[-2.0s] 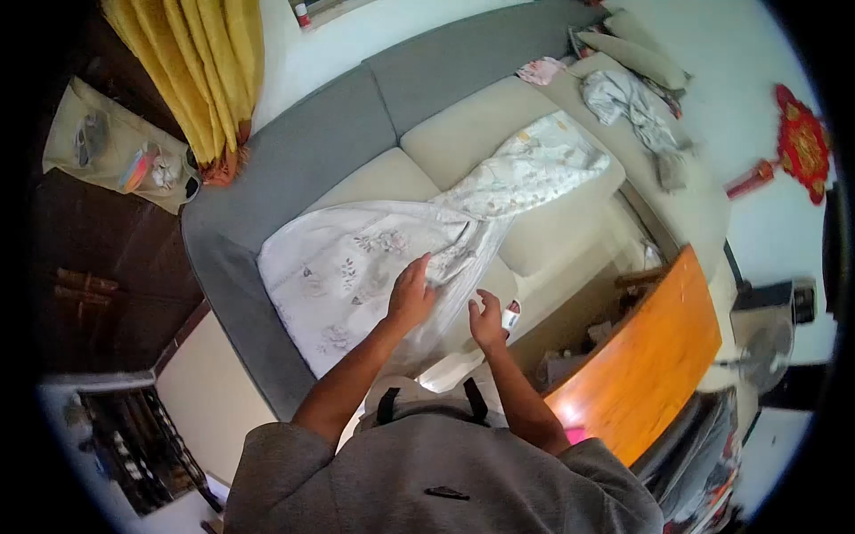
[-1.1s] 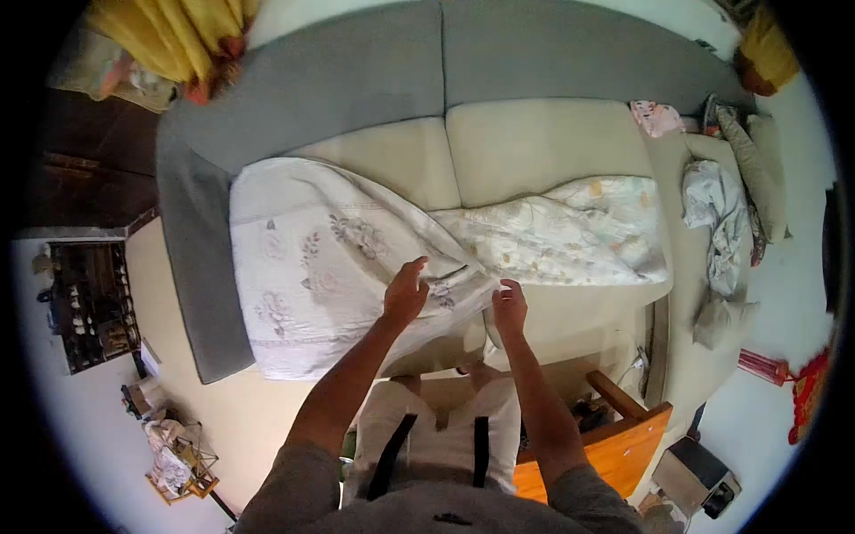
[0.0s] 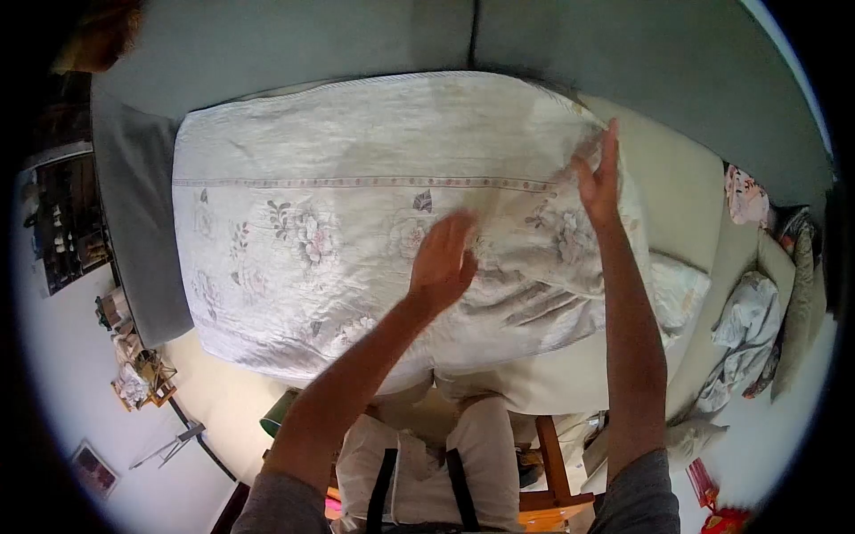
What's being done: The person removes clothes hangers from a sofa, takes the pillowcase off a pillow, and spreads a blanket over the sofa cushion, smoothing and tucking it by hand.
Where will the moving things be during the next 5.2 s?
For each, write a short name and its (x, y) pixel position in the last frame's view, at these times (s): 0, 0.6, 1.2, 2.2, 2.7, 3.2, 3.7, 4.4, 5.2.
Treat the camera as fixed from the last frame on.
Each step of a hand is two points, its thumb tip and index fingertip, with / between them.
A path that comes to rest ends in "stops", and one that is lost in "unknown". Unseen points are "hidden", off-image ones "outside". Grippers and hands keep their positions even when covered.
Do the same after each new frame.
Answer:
white floral quilted blanket: (401, 227) (414, 241) (420, 249) (416, 265) (424, 272) (490, 275) (537, 266) (536, 276) (595, 298)
left hand: (467, 259)/(470, 224) (472, 352)/(483, 312) (445, 379)/(460, 361) (415, 419)/(415, 409) (474, 423)/(484, 415) (588, 397)/(599, 375) (588, 380)/(608, 361) (595, 412)/(603, 403) (671, 403)/(680, 388)
right hand: (572, 160)/(601, 128) (478, 284)/(501, 250) (514, 363)/(512, 345) (516, 416)/(524, 411) (558, 393)/(569, 384) (648, 359)/(650, 344) (669, 354)/(680, 340) (696, 366)/(686, 354) (698, 384)/(690, 379)

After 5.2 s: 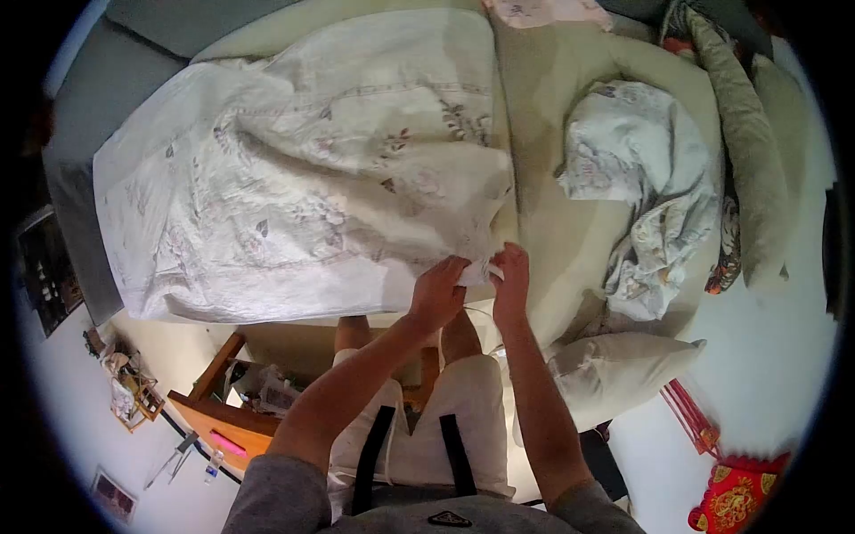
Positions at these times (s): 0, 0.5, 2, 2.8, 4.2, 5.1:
white floral quilted blanket: (314, 174) (308, 172) (331, 94) (361, 36) (364, 31) (323, 129)
left hand: (459, 288)/(469, 261) (440, 233)/(434, 212) (390, 28)/(383, 25) (431, 25)/(435, 5) (439, 11)/outside (427, 224)/(435, 196)
right hand: (505, 250)/(496, 246) (505, 226)/(511, 213) (453, 26)/(456, 25) (460, 1)/outside (455, 4)/outside (453, 249)/(444, 213)

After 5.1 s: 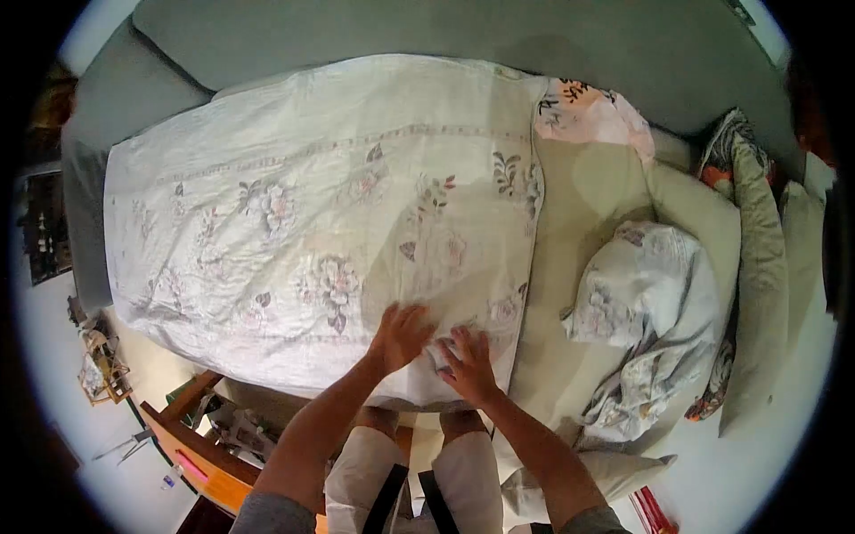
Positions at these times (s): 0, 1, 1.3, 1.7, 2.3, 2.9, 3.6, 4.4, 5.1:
white floral quilted blanket: (334, 227) (304, 256) (291, 264) (276, 261) (271, 284) (254, 284) (243, 272) (210, 269) (164, 282)
left hand: (421, 347)/(435, 323) (376, 412)/(383, 405) (368, 412)/(376, 396) (332, 392)/(334, 364) (318, 399)/(318, 388) (277, 395)/(279, 380) (292, 404)/(295, 395) (203, 350)/(194, 344) (171, 345)/(174, 349)
right hand: (442, 374)/(440, 342) (487, 419)/(488, 411) (420, 402)/(420, 386) (388, 398)/(374, 367) (346, 415)/(332, 393) (332, 406)/(330, 398) (343, 412)/(346, 405) (265, 368)/(255, 349) (185, 358)/(179, 348)

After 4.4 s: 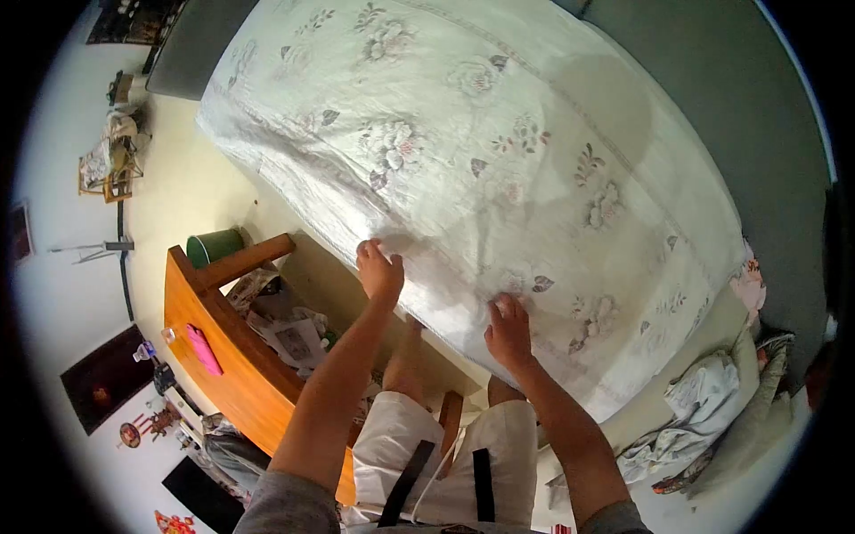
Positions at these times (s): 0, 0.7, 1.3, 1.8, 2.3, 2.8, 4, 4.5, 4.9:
white floral quilted blanket: (488, 180) (367, 134) (381, 123) (345, 100) (277, 90) (254, 85) (347, 92) (409, 122) (471, 155)
left hand: (392, 258)/(377, 241) (283, 204)/(282, 210) (259, 182)/(262, 192) (229, 144)/(232, 150) (210, 134)/(215, 138) (200, 119)/(206, 123) (267, 198)/(292, 169) (308, 188)/(303, 157) (361, 236)/(355, 193)
right hand: (492, 326)/(493, 302) (337, 247)/(333, 229) (372, 243)/(368, 217) (344, 211)/(342, 190) (265, 179)/(265, 164) (238, 180)/(238, 160) (296, 197)/(302, 169) (404, 251)/(399, 218) (471, 310)/(479, 278)

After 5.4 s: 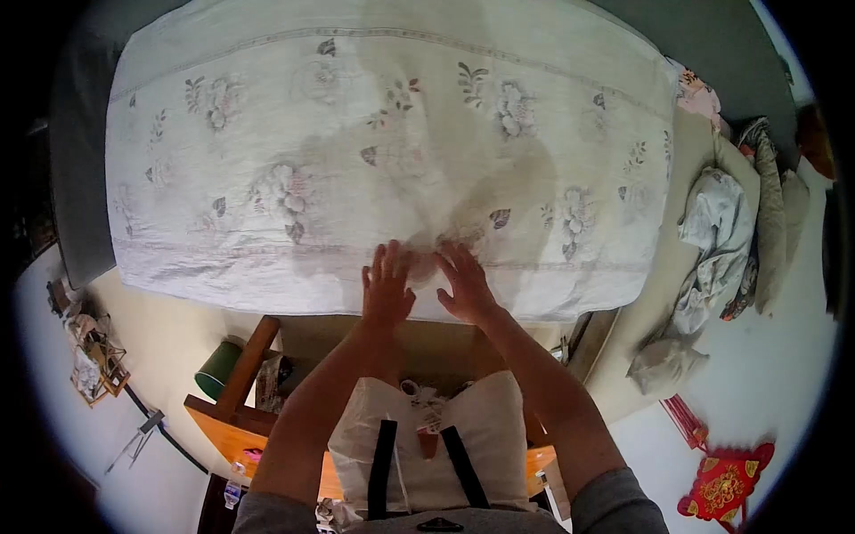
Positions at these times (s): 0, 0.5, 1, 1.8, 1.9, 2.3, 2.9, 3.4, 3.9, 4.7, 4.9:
white floral quilted blanket: (387, 160) (525, 162) (542, 163) (578, 172) (584, 170) (600, 184) (620, 191) (597, 177) (595, 178) (603, 164) (586, 166)
left hand: (406, 290)/(407, 257) (487, 266)/(471, 238) (581, 274)/(590, 246) (644, 268)/(650, 250) (660, 267)/(663, 250) (659, 277)/(652, 257) (658, 296)/(662, 277) (667, 295)/(668, 275) (667, 301)/(671, 282) (672, 292)/(670, 271) (668, 291)/(667, 271)
right hand: (442, 291)/(440, 253) (593, 261)/(590, 242) (639, 269)/(646, 254) (648, 212)/(646, 209) (648, 211)/(650, 205) (663, 220)/(655, 217) (684, 181)/(671, 180) (691, 132)/(678, 132) (717, 115)/(711, 111) (718, 96)/(705, 89) (702, 100)/(697, 89)

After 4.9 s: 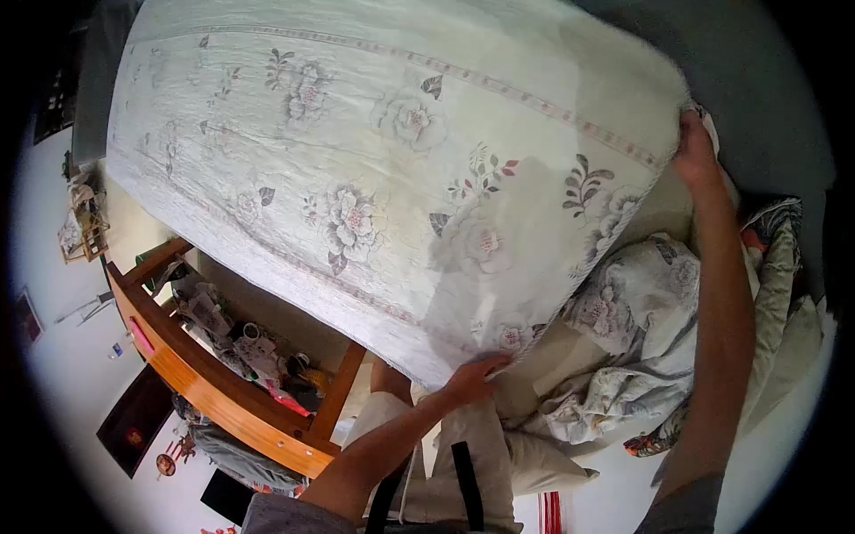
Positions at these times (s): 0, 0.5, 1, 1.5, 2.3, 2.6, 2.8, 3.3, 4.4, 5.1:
white floral quilted blanket: (367, 167) (377, 158) (381, 171) (397, 173) (427, 202) (427, 211) (438, 210) (431, 199) (424, 119) (433, 89)
left hand: (493, 383)/(507, 357) (495, 372)/(510, 347) (504, 340)/(511, 314) (508, 307)/(527, 287) (491, 317)/(502, 307) (486, 332)/(485, 319) (476, 347)/(490, 340) (486, 280)/(513, 262) (505, 191)/(513, 151) (534, 121)/(554, 90)
right hand: (662, 121)/(665, 107) (679, 93)/(678, 96) (587, 205)/(606, 186) (576, 217)/(587, 195) (465, 348)/(492, 337) (466, 352)/(490, 338) (444, 369)/(473, 362) (495, 329)/(520, 310) (557, 168)/(580, 168) (564, 148)/(587, 148)

